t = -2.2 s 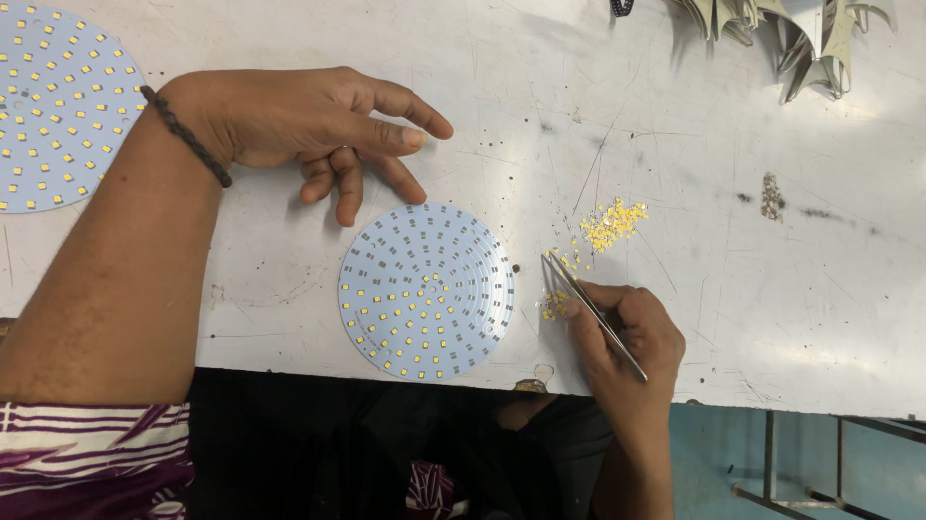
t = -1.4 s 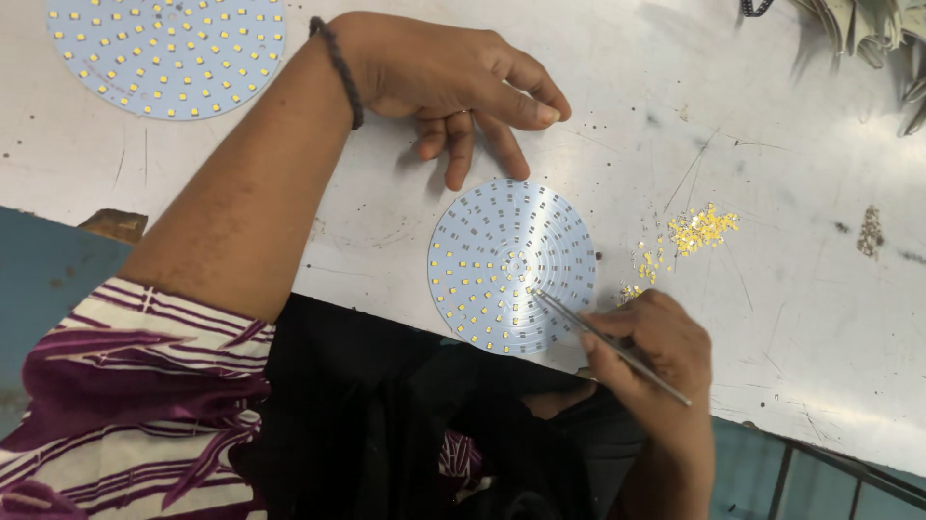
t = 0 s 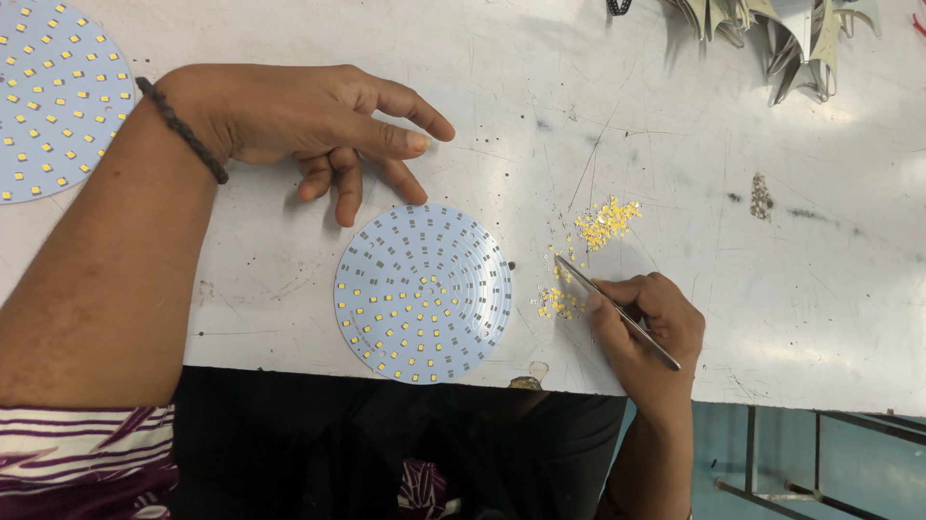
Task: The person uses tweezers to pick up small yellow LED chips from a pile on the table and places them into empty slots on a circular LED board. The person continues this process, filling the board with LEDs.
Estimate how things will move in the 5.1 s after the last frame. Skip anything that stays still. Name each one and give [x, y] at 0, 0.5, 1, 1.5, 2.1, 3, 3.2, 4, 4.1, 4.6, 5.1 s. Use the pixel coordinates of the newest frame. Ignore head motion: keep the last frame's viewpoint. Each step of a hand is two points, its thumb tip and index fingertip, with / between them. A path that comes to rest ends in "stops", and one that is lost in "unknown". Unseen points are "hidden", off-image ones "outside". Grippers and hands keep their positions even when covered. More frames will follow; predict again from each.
metal tweezers: [618, 312] [614, 320] [619, 313] [617, 312] [531, 382] [679, 402] [658, 397] [666, 371] [658, 371] [647, 374] [525, 415]
left hand: [418, 153]/[440, 135] [413, 155]/[439, 134] [413, 158]/[438, 133] [414, 158]/[438, 131] [415, 150]/[421, 123] [406, 144]/[416, 120] [410, 149]/[414, 124] [408, 149]/[415, 124] [407, 148]/[416, 125] [405, 149]/[415, 124] [411, 132]/[414, 102]
right hand: [592, 296]/[602, 289] [589, 306]/[594, 297] [594, 296]/[604, 291] [591, 294]/[601, 288] [506, 357]/[519, 360] [654, 373]/[660, 372] [636, 376]/[644, 375] [638, 355]/[646, 353] [629, 355]/[639, 357] [617, 359]/[628, 355] [496, 390]/[514, 384]

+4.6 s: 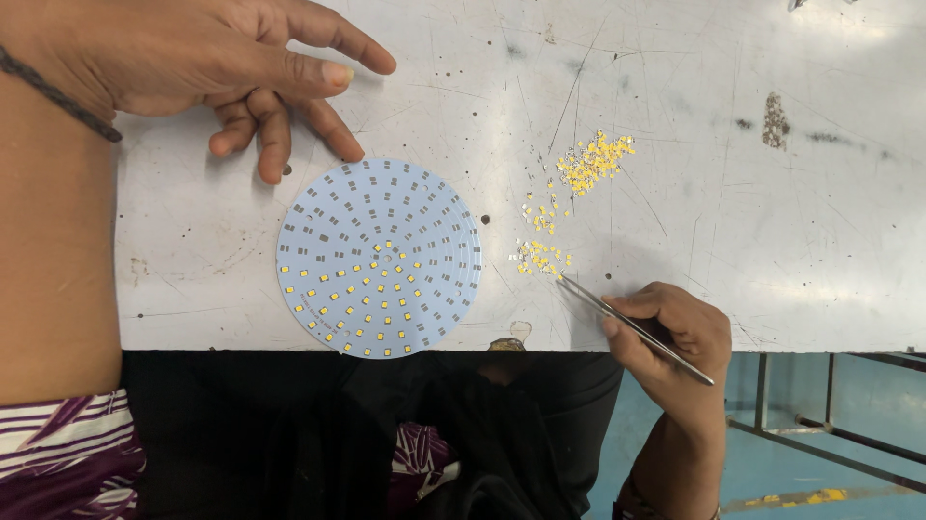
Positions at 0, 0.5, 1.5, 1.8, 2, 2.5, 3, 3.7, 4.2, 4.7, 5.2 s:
metal tweezers: [637, 331] [500, 381] [601, 332] [596, 325] [587, 337] [577, 349] [472, 395] [575, 337] [571, 333] [573, 333] [523, 343]
left hand: [343, 84]/[363, 57] [339, 59]/[355, 26] [341, 62]/[361, 32] [343, 66]/[360, 35] [343, 66]/[362, 37] [338, 62]/[357, 33] [328, 65]/[341, 23] [336, 58]/[361, 32] [337, 62]/[358, 35] [338, 62]/[355, 33] [332, 58]/[352, 27]
right hand: [605, 316]/[617, 312] [469, 356]/[489, 348] [580, 306]/[588, 299] [568, 305]/[581, 298] [560, 314]/[574, 306] [551, 319]/[564, 314] [444, 363]/[458, 359] [555, 309]/[567, 306] [548, 305]/[563, 299] [550, 307]/[563, 301] [495, 326]/[508, 317]

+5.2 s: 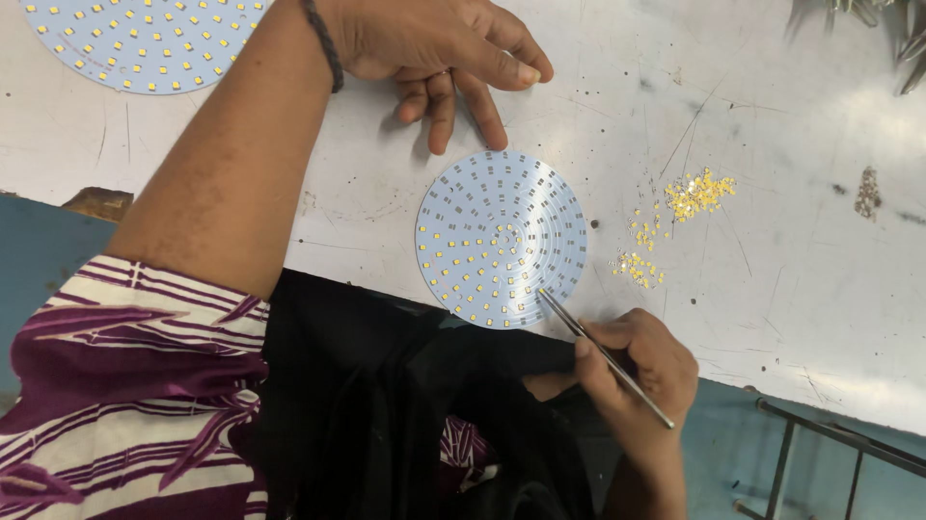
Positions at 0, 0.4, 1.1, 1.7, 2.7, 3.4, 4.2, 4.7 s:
metal tweezers: [606, 358] [621, 338] [676, 345] [674, 346] [617, 358] [677, 340] [632, 343] [619, 323]
right hand: [582, 337]/[595, 332] [590, 325]/[601, 313] [650, 324]/[659, 318] [648, 325]/[657, 316] [585, 340]/[599, 332] [650, 321]/[661, 315] [601, 329]/[610, 319] [587, 315]/[594, 301]

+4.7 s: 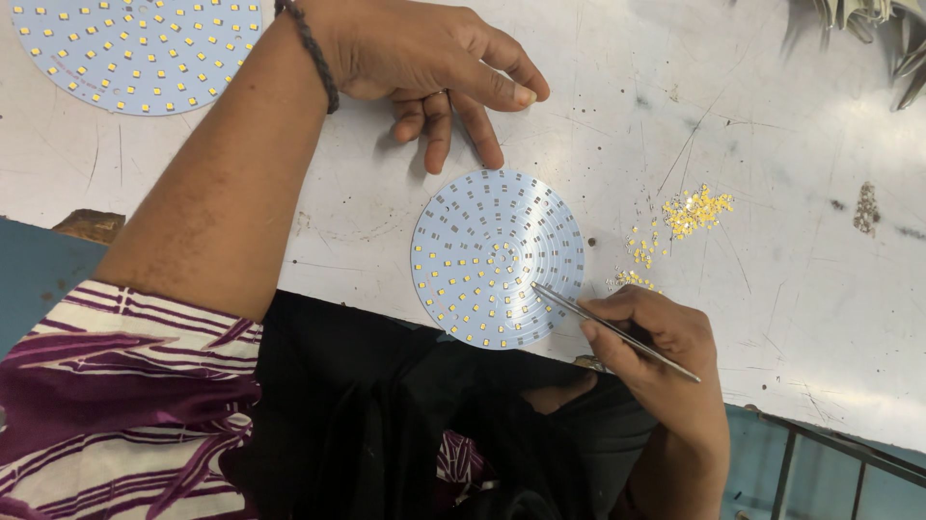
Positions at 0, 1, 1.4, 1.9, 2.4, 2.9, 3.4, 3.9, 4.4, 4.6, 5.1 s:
metal tweezers: [616, 332] [683, 324] [661, 330] [655, 334] [659, 332] [635, 367] [652, 364] [669, 340] [668, 350] [639, 391] [624, 387]
right hand: [585, 325]/[591, 311] [660, 304]/[659, 296] [633, 314]/[642, 303] [623, 317]/[635, 307] [630, 317]/[639, 305] [605, 350]/[616, 346] [619, 350]/[630, 340] [641, 322]/[650, 312] [640, 332]/[646, 320] [605, 368]/[617, 360] [594, 364]/[609, 361]

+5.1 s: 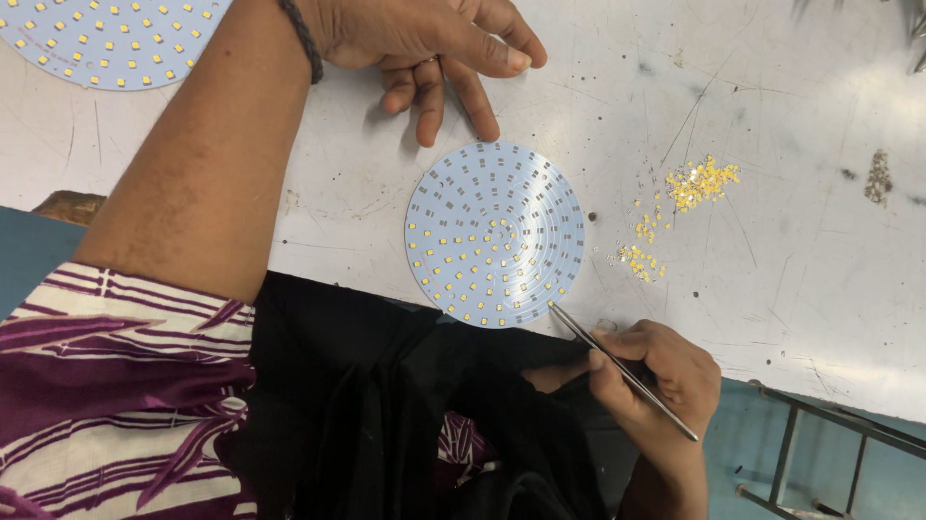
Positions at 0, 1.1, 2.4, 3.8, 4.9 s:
metal tweezers: [624, 371] [682, 329] [599, 371] [674, 347] [620, 406]
left hand: [518, 71]/[512, 43] [517, 74]/[525, 60] [512, 73]/[509, 46] [527, 63]/[534, 46] [515, 65]/[518, 40]
right hand: [593, 348]/[608, 345] [656, 307]/[662, 299] [569, 344]/[584, 342] [654, 317]/[664, 315] [597, 353]/[614, 365]

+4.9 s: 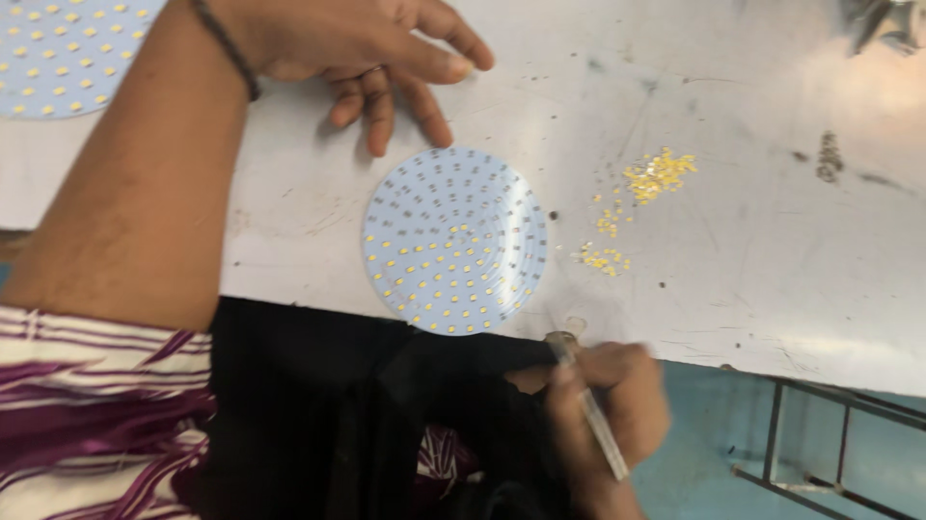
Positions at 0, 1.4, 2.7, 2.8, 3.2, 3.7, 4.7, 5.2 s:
metal tweezers: [590, 409] [618, 346] [552, 396] [550, 398] [634, 410] [601, 386] [613, 356] [608, 362]
left hand: [455, 75]/[462, 46] [454, 81]/[463, 53] [458, 76]/[462, 48] [457, 79]/[464, 51] [454, 67]/[465, 42] [429, 26]/[416, 8] [464, 74]/[463, 46] [460, 74]/[463, 48]
right hand: [565, 357]/[582, 367] [590, 321]/[609, 318] [522, 364]/[545, 367] [518, 367]/[541, 368] [624, 402]/[613, 398] [608, 388]/[590, 382] [587, 328]/[609, 329] [583, 334]/[601, 335]

